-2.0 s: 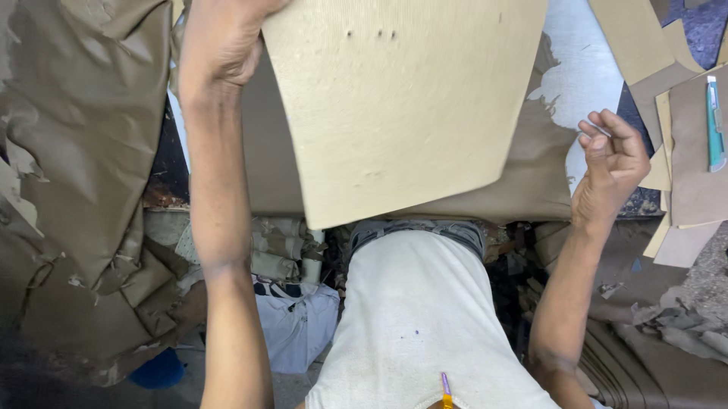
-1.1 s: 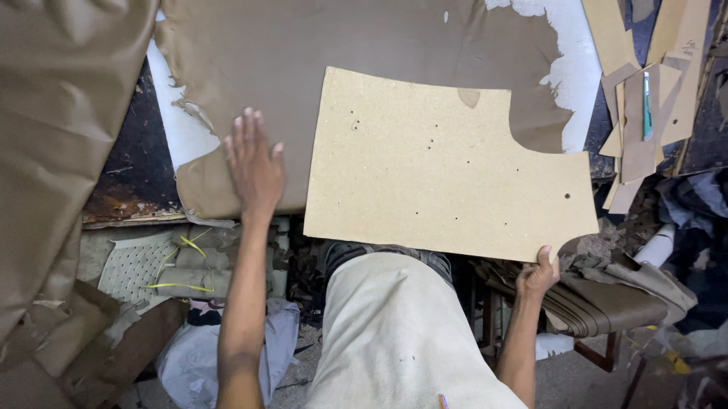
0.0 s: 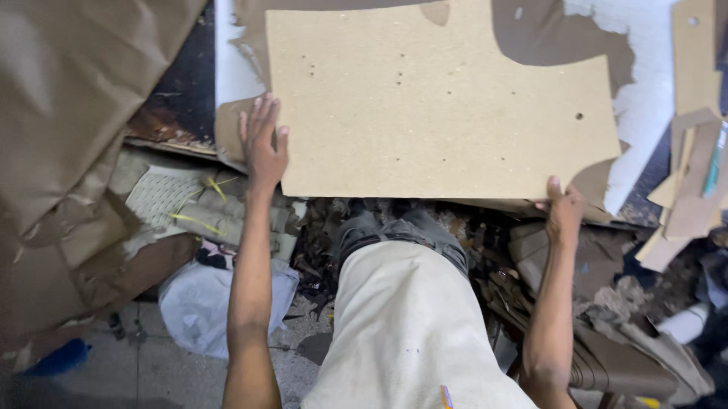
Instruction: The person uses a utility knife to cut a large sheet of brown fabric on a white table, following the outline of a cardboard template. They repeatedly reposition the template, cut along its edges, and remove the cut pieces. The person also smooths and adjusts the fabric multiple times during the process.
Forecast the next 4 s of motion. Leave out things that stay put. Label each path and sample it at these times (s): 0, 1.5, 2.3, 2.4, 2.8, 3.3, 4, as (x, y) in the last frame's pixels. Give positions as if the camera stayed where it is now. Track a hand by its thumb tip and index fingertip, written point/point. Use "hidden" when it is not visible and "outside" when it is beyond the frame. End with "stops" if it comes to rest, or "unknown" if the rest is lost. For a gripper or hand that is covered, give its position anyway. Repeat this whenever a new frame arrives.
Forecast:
large cardboard template: (427, 111) (460, 110) (423, 110) (415, 111) (454, 101) (413, 110) (409, 127)
left hand: (283, 128)/(276, 100) (296, 157)/(245, 101) (294, 160)/(236, 91) (298, 159)/(242, 87) (373, 206)/(365, 168) (420, 227)/(409, 215) (429, 241)/(411, 227)
right hand: (553, 172)/(544, 179) (529, 189)/(516, 197) (451, 269)/(456, 262) (427, 273)/(437, 259) (424, 252)/(434, 235) (478, 173)/(491, 135) (541, 133)/(550, 115)

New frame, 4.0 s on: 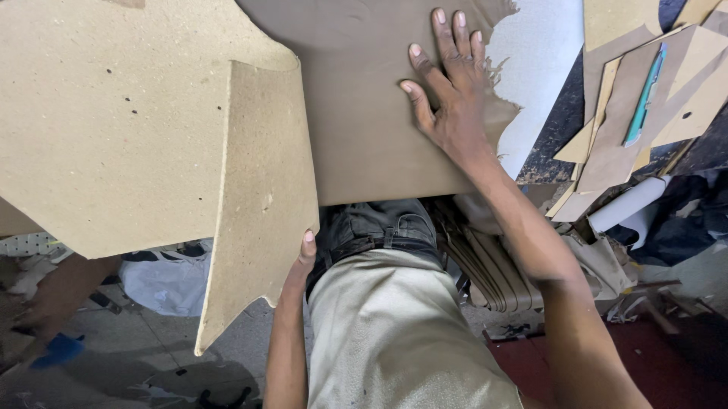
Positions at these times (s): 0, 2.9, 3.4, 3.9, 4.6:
large cardboard template: (188, 142) outside outside outside (179, 103)
brown fabric sheet with ragged edges: (364, 85) outside outside outside outside
right hand: (403, 84)/(411, 53) outside outside outside (499, 65)/(509, 85)

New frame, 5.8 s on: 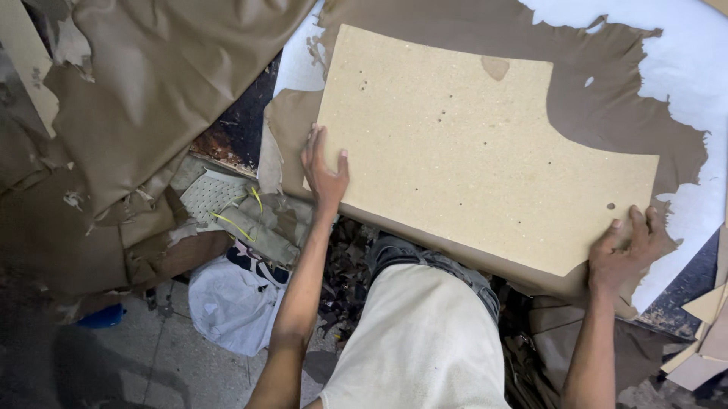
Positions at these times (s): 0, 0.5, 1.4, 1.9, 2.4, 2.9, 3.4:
large cardboard template: (466, 150) (445, 151) stops
brown fabric sheet with ragged edges: (500, 40) (491, 43) (316, 153) (327, 101) (324, 107) (323, 110) (326, 100)
left hand: (340, 152)/(321, 127) (341, 92)/(322, 77) (339, 100)/(327, 107) (315, 88)/(314, 106) (312, 83)/(311, 96) (319, 105)/(313, 109) (317, 93)/(310, 96)
right hand: (621, 224)/(633, 215) (518, 172)/(532, 155) (391, 136)/(393, 107) (387, 142)/(390, 115) (382, 136)/(386, 105) (378, 129)/(384, 98) (380, 127)/(384, 94)

